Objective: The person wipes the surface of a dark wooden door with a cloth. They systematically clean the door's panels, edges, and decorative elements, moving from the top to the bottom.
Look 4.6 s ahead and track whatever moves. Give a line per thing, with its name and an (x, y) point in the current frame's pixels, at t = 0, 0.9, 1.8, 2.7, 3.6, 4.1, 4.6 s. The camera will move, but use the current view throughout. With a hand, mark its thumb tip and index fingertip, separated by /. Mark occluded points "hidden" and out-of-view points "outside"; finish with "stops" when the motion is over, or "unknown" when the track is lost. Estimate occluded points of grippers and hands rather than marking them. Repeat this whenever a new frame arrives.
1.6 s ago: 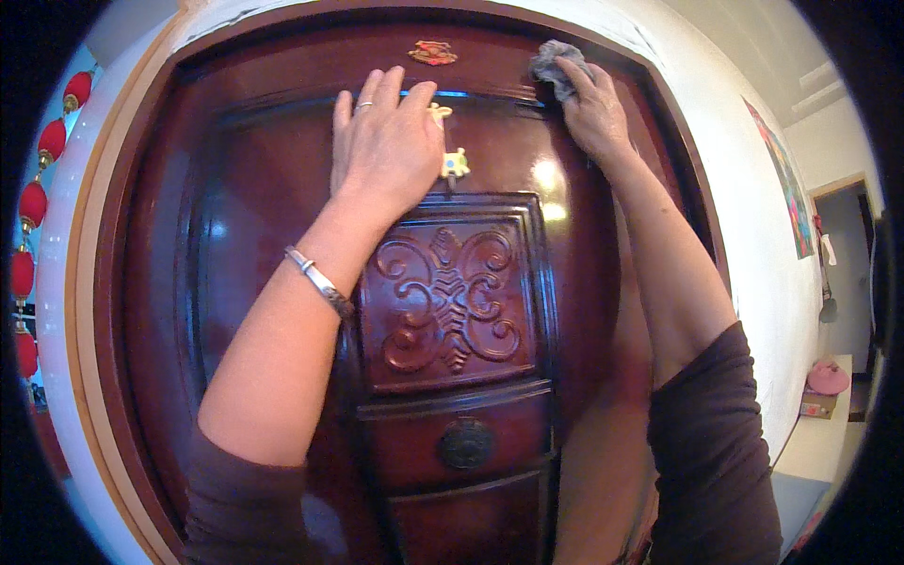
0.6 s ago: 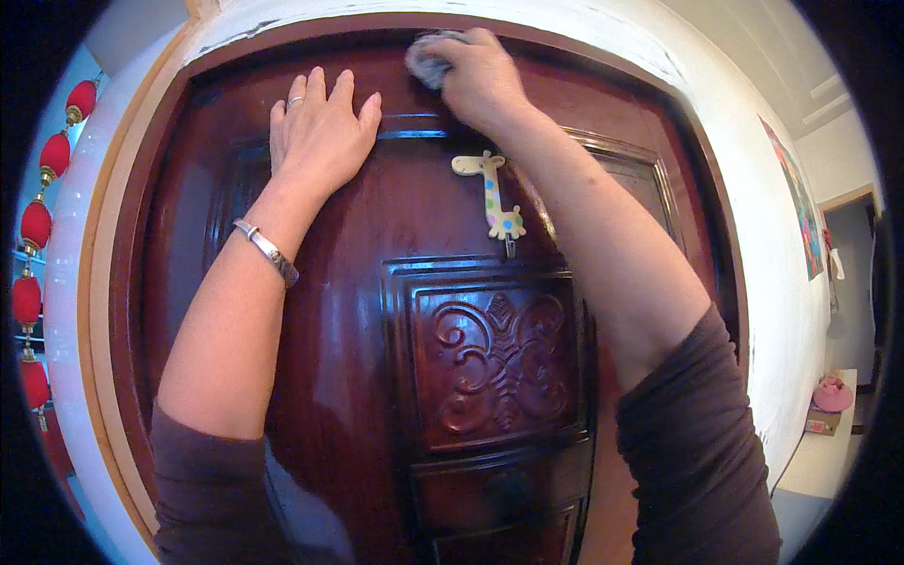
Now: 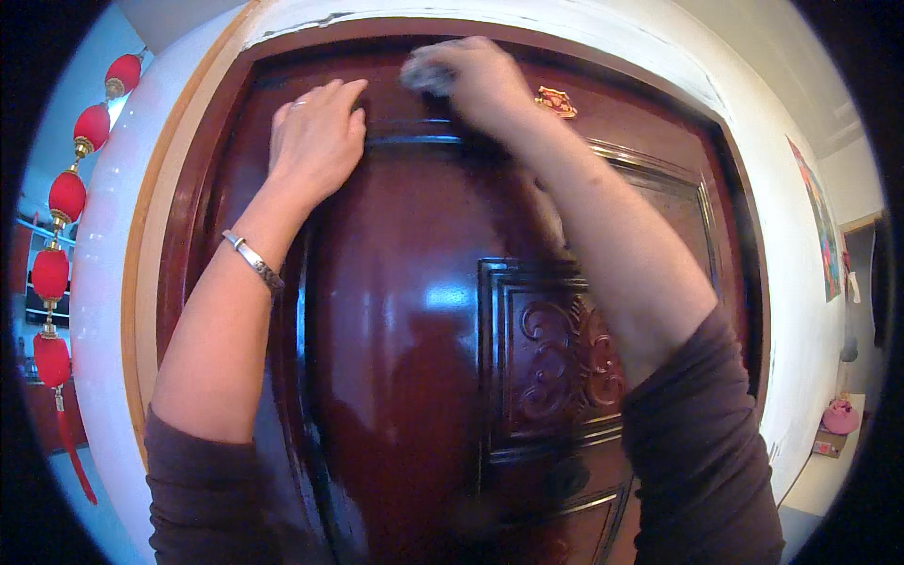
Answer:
frayed gray cleaning cloth: (427, 72) (459, 86) (293, 69) (207, 115) (230, 84) (225, 99) (197, 461)
left hand: (362, 109)/(360, 81) (290, 133)/(282, 103) (261, 150)/(245, 99) (170, 308)/(166, 279) (207, 256)/(197, 194) (201, 235)/(176, 174) (160, 243)/(163, 205)
right hand: (462, 78)/(431, 62) (484, 107)/(459, 82) (287, 76)/(297, 68) (221, 118)/(208, 105) (239, 86)/(244, 81) (225, 112)/(223, 103) (218, 478)/(211, 463)

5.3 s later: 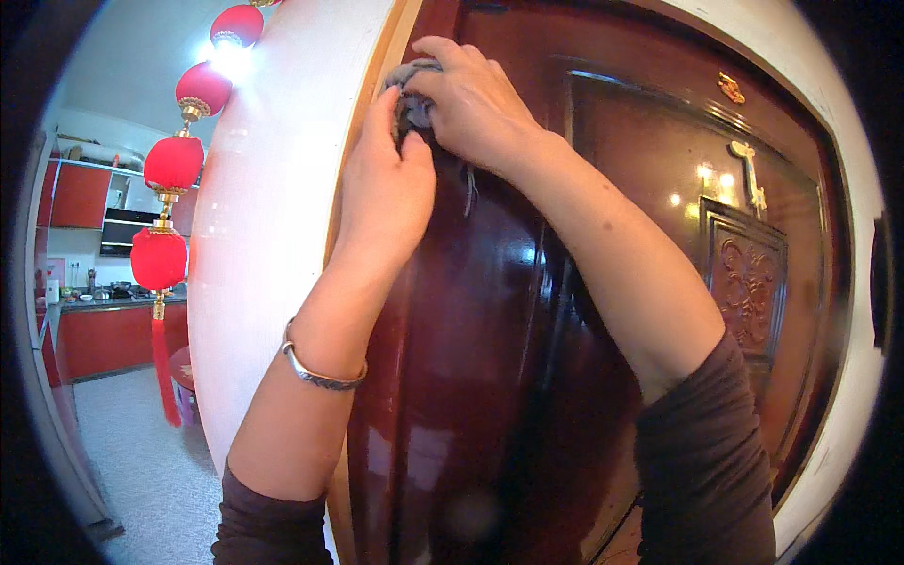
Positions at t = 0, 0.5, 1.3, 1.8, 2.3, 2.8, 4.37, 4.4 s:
frayed gray cleaning cloth: (412, 96) (405, 79) outside (402, 47) (441, 2) (478, 48) (488, 157) (480, 168)
left hand: (415, 127)/(392, 88) (417, 155)/(394, 85) (434, 137)/(433, 77) (430, 142)/(426, 97) (446, 144)/(441, 103) (435, 140)/(429, 128) (431, 194)/(443, 144) (424, 201)/(435, 148)
right hand: (433, 104)/(409, 89) (411, 106)/(400, 94) outside (431, 58)/(425, 52) (446, 3)/outside (491, 56)/(485, 47) (507, 178)/(501, 158) (495, 201)/(489, 180)

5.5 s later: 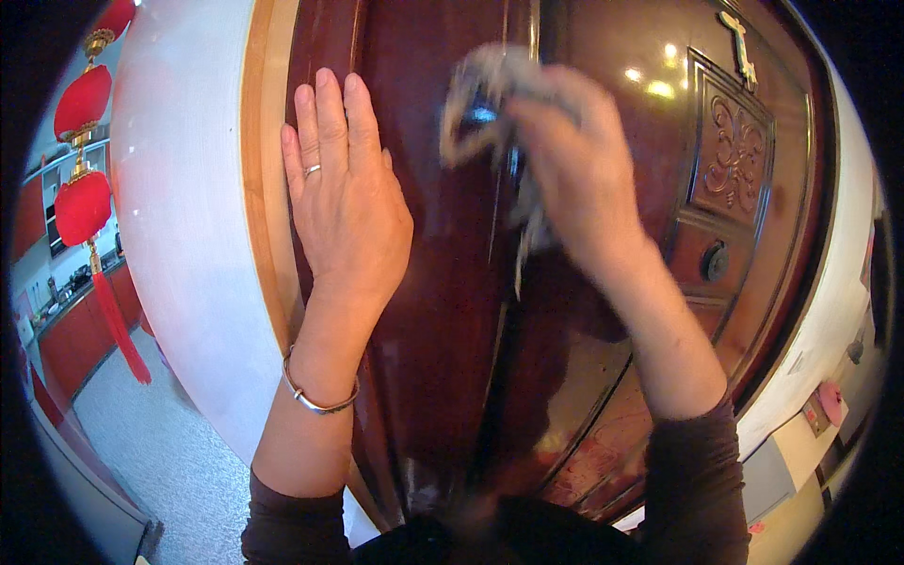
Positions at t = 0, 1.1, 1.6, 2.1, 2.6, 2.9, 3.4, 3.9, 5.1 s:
frayed gray cleaning cloth: (489, 96) (464, 411) (565, 188) (583, 17) (544, 291) (690, 45) (678, 150) (691, 307) (743, 243)
left hand: (377, 154)/(356, 79) (404, 166)/(411, 113) (380, 169)/(390, 114) (398, 174)/(411, 113) (504, 153)/(510, 96) (607, 118)/(612, 66) (607, 121)/(614, 71) (593, 118)/(607, 69) (647, 206)/(672, 161)
right hand: (519, 151)/(506, 124) (479, 423)/(476, 409) (578, 243)/(581, 215) (595, 62)/(595, 34) (572, 311)/(571, 290) (701, 79)/(700, 59) (681, 192)/(689, 167) (686, 328)/(699, 310) (732, 266)/(745, 252)

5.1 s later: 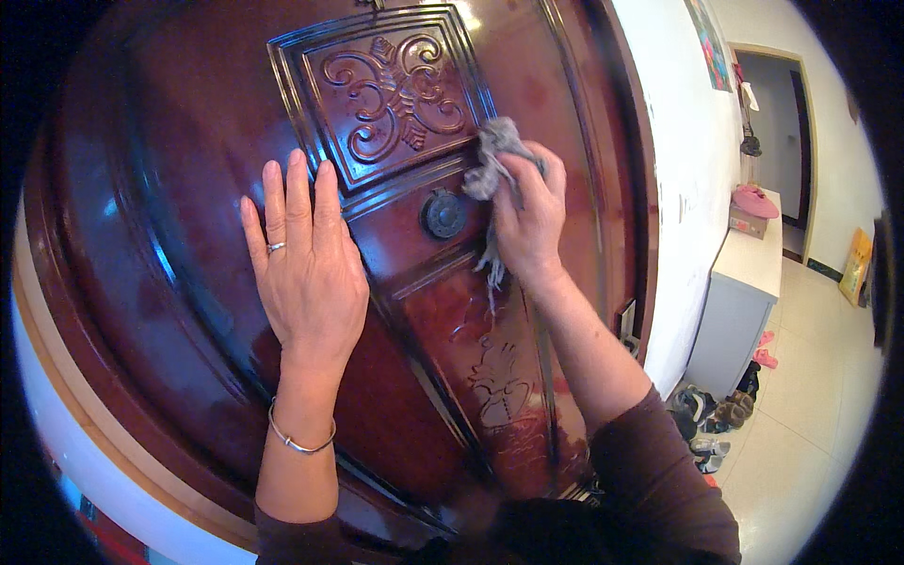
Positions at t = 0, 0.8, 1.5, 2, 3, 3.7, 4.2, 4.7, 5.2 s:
frayed gray cleaning cloth: (496, 158) (382, 186) (389, 407) (459, 331) (515, 254) (354, 417) (296, 366) (248, 234) (327, 229)
left hand: (331, 222)/(321, 163) (335, 224)/(323, 166) (334, 230)/(337, 174) (333, 233)/(338, 176) unknown
right hand: (500, 189)/(503, 166) (417, 202)/(411, 190) (417, 418)/(415, 415) (466, 359)/(471, 349) (486, 301)/(490, 277) (367, 445)/(359, 440) (331, 421)/(306, 402) (268, 309)/(234, 279) (303, 314)/(300, 300)

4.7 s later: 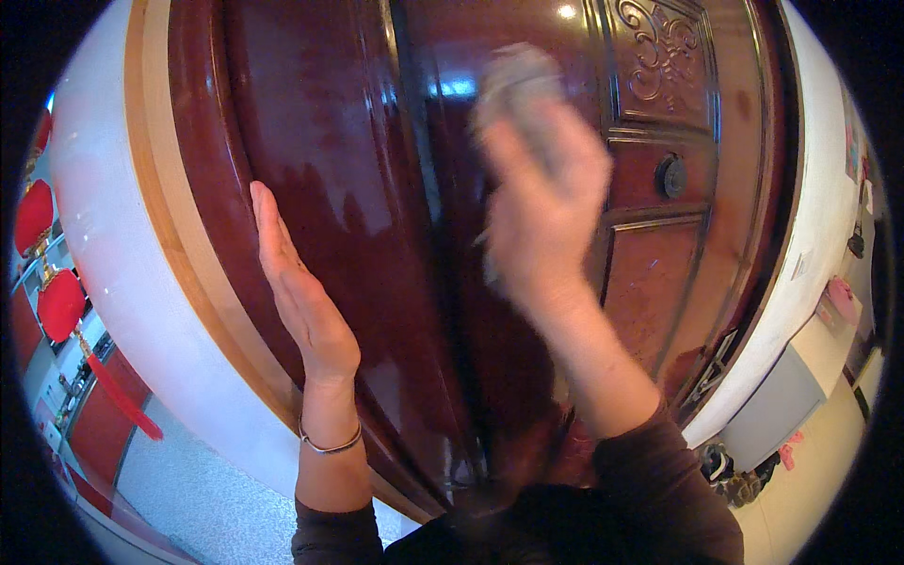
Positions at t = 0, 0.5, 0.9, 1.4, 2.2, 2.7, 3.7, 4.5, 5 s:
frayed gray cleaning cloth: (517, 96) (597, 130) (503, 353) (516, 378) (715, 318) (724, 289) (749, 250) (733, 305) (690, 360)
left hand: (280, 267)/(258, 192) (322, 260)/(297, 192) (496, 269)/(487, 214) (521, 267)/(527, 217) (625, 304)/(650, 268) (644, 306)/(664, 268) (685, 307)/(702, 270) (686, 338)/(706, 311) (683, 335)/(700, 311)
right hand: (495, 178)/(485, 130) (531, 198)/(536, 183) (515, 374)/(515, 363) (521, 403)/(530, 386) (692, 330)/(703, 317) (707, 308)/(719, 290) (732, 267)/(746, 248) (727, 310)/(730, 314) (672, 365)/(698, 351)

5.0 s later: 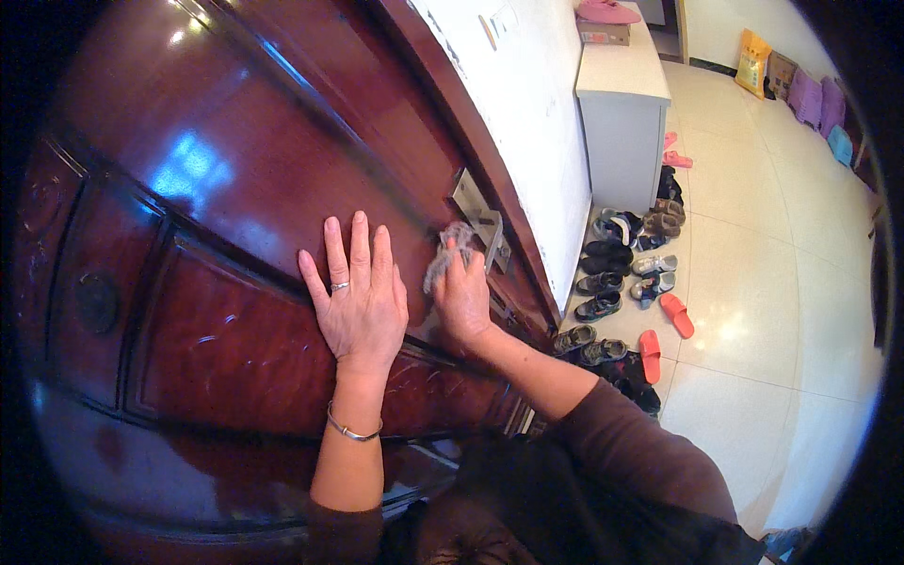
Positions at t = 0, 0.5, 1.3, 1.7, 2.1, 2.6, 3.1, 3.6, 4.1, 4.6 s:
frayed gray cleaning cloth: (452, 249) (495, 274) (472, 256) (444, 270) (428, 228) (407, 195) (411, 122) (387, 95) (337, 99) (361, 236)
left hand: (391, 269)/(380, 228) (388, 273)/(379, 233) (392, 273)/(381, 237) (391, 274)/(383, 238) (393, 280)/(384, 241) (406, 278)/(382, 235) (414, 283)/(382, 241) (364, 258)/(323, 214) (377, 258)/(312, 217) (376, 245)/(318, 200)
right hand: (440, 272)/(451, 232) (484, 287)/(489, 282) (458, 277)/(470, 246) (431, 296)/(436, 259) (420, 267)/(422, 238) (404, 242)/(403, 215) (407, 159)/(404, 132) (389, 140)/(378, 109) (350, 136)/(336, 104) (348, 262)/(349, 227)

